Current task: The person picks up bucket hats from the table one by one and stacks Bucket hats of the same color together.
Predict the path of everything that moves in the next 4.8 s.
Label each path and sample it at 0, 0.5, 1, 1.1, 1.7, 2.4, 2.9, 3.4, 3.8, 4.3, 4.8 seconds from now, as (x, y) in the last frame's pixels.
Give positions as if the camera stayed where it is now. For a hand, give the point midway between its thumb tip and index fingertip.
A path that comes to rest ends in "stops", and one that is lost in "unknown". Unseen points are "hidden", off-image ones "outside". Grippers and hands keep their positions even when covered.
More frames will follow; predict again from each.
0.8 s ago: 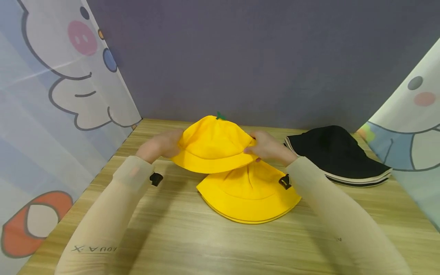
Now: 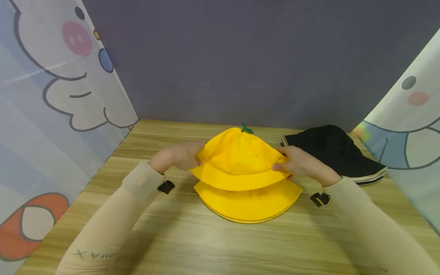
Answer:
yellow bucket hat with green sprout: (240, 159) (247, 173) (247, 182) (247, 182) (247, 182) (248, 181) (247, 177) (240, 170) (232, 164) (221, 159) (214, 155)
stack of yellow bucket hats: (248, 204) (248, 204) (248, 204) (248, 204) (248, 204) (249, 215) (246, 210) (239, 199) (232, 194) (221, 186) (213, 181)
left hand: (203, 158) (211, 175) (213, 182) (212, 184) (212, 181) (236, 193) (233, 188) (228, 178) (220, 173) (209, 166) (202, 161)
right hand: (273, 164) (282, 178) (282, 190) (283, 191) (284, 188) (266, 194) (263, 192) (255, 183) (246, 178) (233, 169) (226, 160)

